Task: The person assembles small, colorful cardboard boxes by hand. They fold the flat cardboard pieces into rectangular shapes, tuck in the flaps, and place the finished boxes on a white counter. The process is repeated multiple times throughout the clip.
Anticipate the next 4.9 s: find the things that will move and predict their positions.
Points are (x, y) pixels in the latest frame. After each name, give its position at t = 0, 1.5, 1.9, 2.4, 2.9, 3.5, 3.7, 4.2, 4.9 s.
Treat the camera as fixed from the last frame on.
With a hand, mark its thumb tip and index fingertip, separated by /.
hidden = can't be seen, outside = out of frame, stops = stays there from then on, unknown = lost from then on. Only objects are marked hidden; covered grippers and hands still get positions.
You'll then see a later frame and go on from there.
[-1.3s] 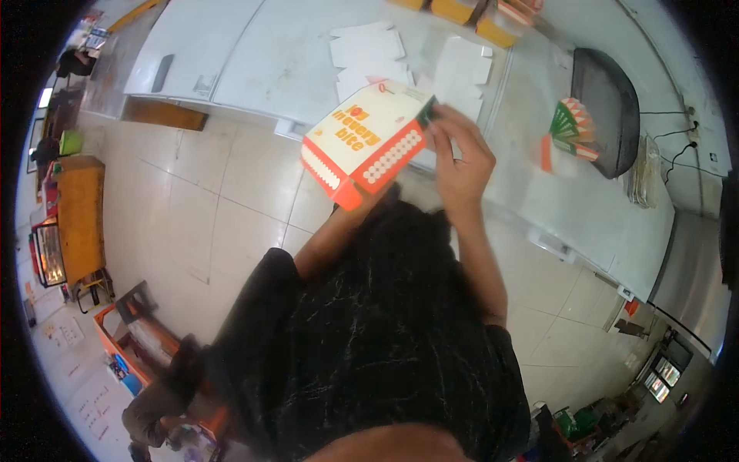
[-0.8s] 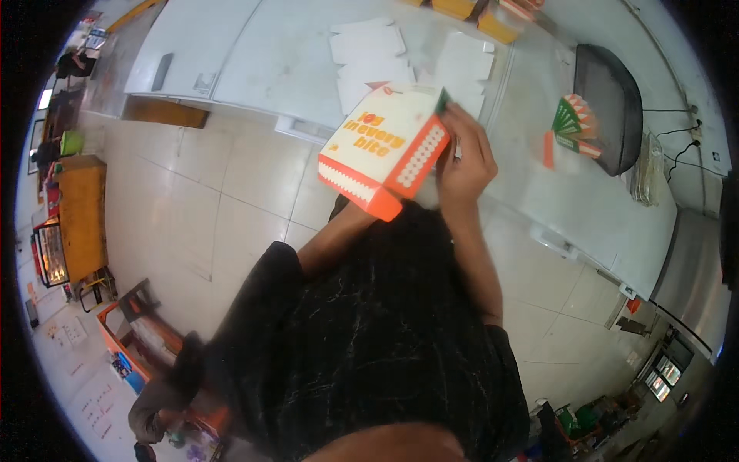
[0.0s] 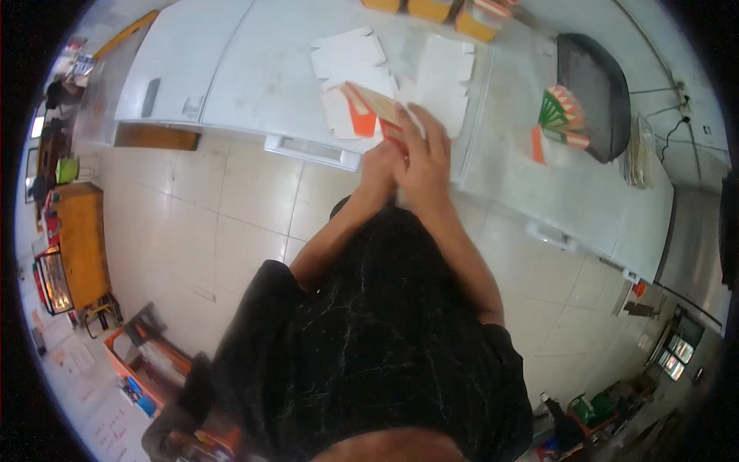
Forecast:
orange, green and yellow printed cardboard box: (374, 115) (398, 158) (440, 158) (435, 155) (341, 161) (338, 169) (333, 173) (421, 167) (448, 197)
left hand: (409, 158)/(409, 149) (403, 144)/(404, 132) (450, 146)/(451, 135) (449, 138)/(449, 134) (370, 141)/(369, 130) (367, 155)/(359, 141) (369, 154)/(367, 146) (445, 215)/(451, 213) (478, 242)/(473, 241)
right hand: (395, 143)/(405, 110) (427, 154)/(424, 147) (468, 159)/(471, 154) (471, 153)/(476, 148) (386, 137)/(382, 130) (366, 154)/(361, 141) (377, 176)/(370, 158) (461, 161)/(457, 165) (477, 219)/(471, 217)

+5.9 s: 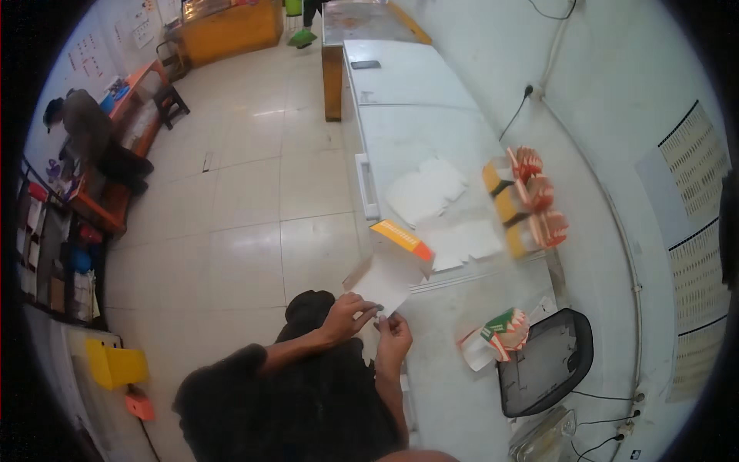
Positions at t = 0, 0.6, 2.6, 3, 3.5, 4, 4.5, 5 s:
orange, green and yellow printed cardboard box: (389, 270) (333, 201) (322, 189) (332, 193) (328, 194) (318, 207) (310, 256) (304, 278)
left hand: (374, 313)/(374, 306) (335, 237)/(338, 230) (322, 222)/(327, 218) (328, 229)/(333, 224) (329, 230)/(335, 224) (326, 242)/(333, 240) (338, 287)/(338, 280) (342, 302)/(344, 295)
right hand: (382, 317)/(387, 312) (345, 239)/(354, 234) (333, 222)/(339, 221) (338, 231)/(341, 234) (337, 228)/(340, 231) (336, 241)/(339, 243) (343, 285)/(344, 282) (350, 299)/(351, 296)

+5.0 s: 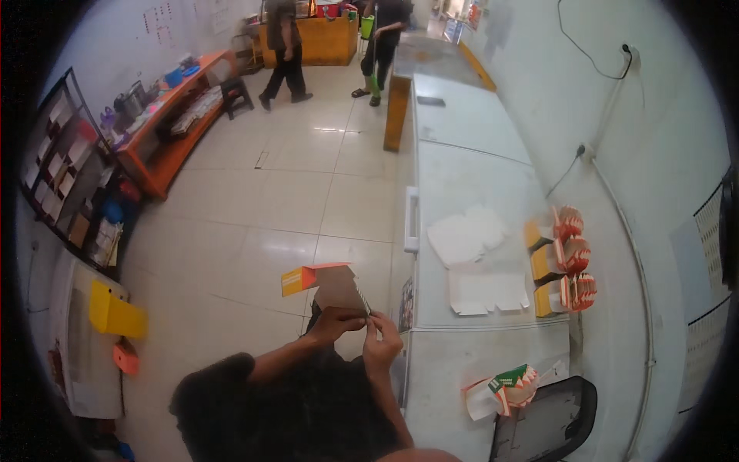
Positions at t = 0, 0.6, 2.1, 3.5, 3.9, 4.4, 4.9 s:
orange, green and yellow printed cardboard box: (333, 289) (337, 280) (405, 278) (380, 284) (373, 295) (372, 293) (375, 301)
left hand: (362, 322)/(366, 316) (369, 314)/(372, 308) (367, 310)/(373, 296) (386, 302)/(390, 292) (383, 305)/(387, 295) (381, 301)/(387, 297) (382, 327)/(380, 322)
right hand: (372, 320)/(373, 317) (379, 317)/(382, 314) (438, 283)/(433, 281) (397, 303)/(399, 298) (393, 305)/(396, 300) (383, 310)/(389, 299) (389, 305)/(395, 294)

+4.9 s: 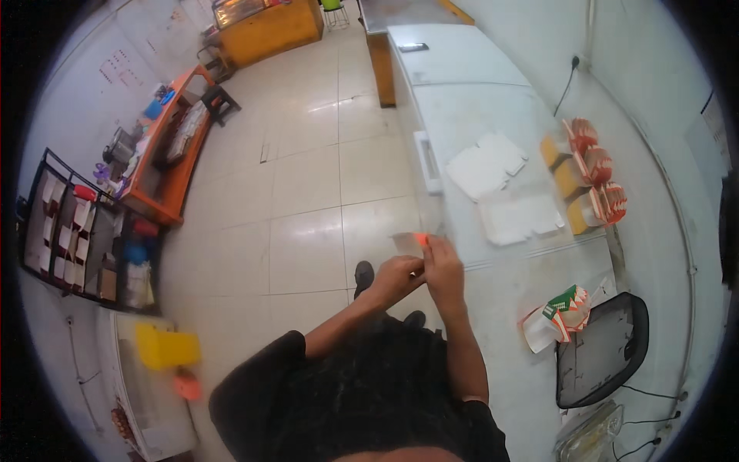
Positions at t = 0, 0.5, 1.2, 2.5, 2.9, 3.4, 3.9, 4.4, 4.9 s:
orange, green and yellow printed cardboard box: (412, 249) (393, 275) (399, 253) (408, 248) (405, 248) (396, 240) (405, 223) (446, 251) (437, 278)
left hand: (426, 275)/(423, 270) (405, 246)/(410, 246) (408, 244)/(411, 235) (413, 239)/(415, 232) (414, 243)/(417, 237) (412, 237)/(415, 229) (417, 230)/(418, 219) (421, 275)/(425, 275) (397, 255)/(411, 265)
right hand: (427, 250)/(430, 237) (418, 258)/(418, 249) (426, 243)/(425, 237) (432, 239)/(437, 235) (429, 238)/(435, 235) (427, 235)/(428, 228) (427, 228)/(426, 219) (489, 236)/(476, 218) (471, 249)/(466, 247)

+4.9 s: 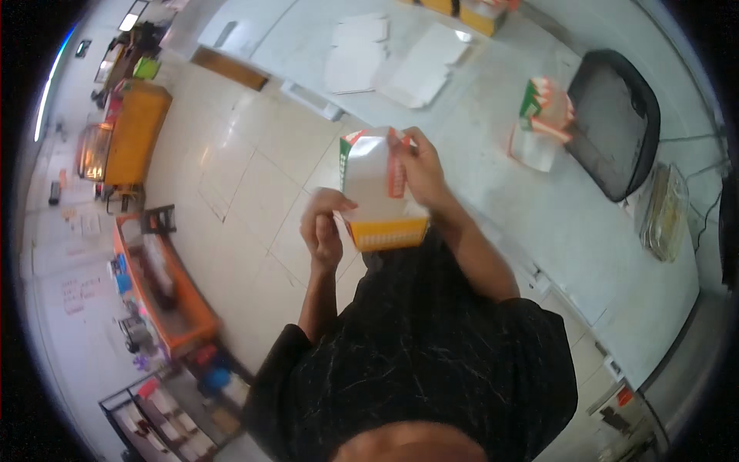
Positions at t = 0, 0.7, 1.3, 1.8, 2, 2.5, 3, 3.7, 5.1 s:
orange, green and yellow printed cardboard box: (381, 194) (476, 202) (554, 175) (547, 127) (546, 122) (546, 123) (541, 121) (521, 134) (518, 131)
left hand: (319, 216)/(345, 207) (444, 145)/(436, 142) (519, 147)/(521, 149) (513, 120)/(507, 119) (517, 117)/(507, 127) (518, 117)/(512, 124) (514, 118)/(505, 116) (502, 131)/(500, 111) (414, 107)/(420, 99)
right hand: (392, 139)/(388, 140) (474, 186)/(469, 188) (549, 178)/(543, 171) (548, 134)/(554, 141) (554, 123)/(551, 143) (561, 132)/(560, 131) (558, 123)/(559, 125) (523, 150)/(533, 145) (446, 105)/(439, 108)

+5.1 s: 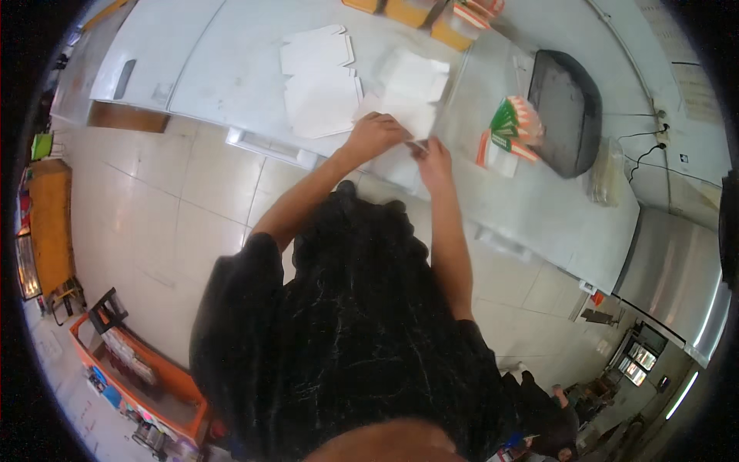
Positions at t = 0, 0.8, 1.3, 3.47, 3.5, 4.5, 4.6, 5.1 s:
orange, green and yellow printed cardboard box: (404, 99) (380, 106) (355, 102) (347, 162) (345, 164) (330, 174) (328, 174) (337, 128)
left hand: (402, 142)/(408, 134) (379, 149)/(384, 148) (384, 166)/(388, 155) (380, 165)/(381, 155) (380, 166)/(380, 155) (371, 169)/(363, 144) (371, 168)/(363, 144) (374, 161)/(372, 141)
right hand: (432, 134)/(420, 135) (398, 145)/(397, 144) (391, 161)/(392, 160) (400, 155)/(399, 153) (400, 155)/(400, 153) (382, 162)/(382, 157) (382, 162)/(381, 156) (369, 163)/(372, 142)

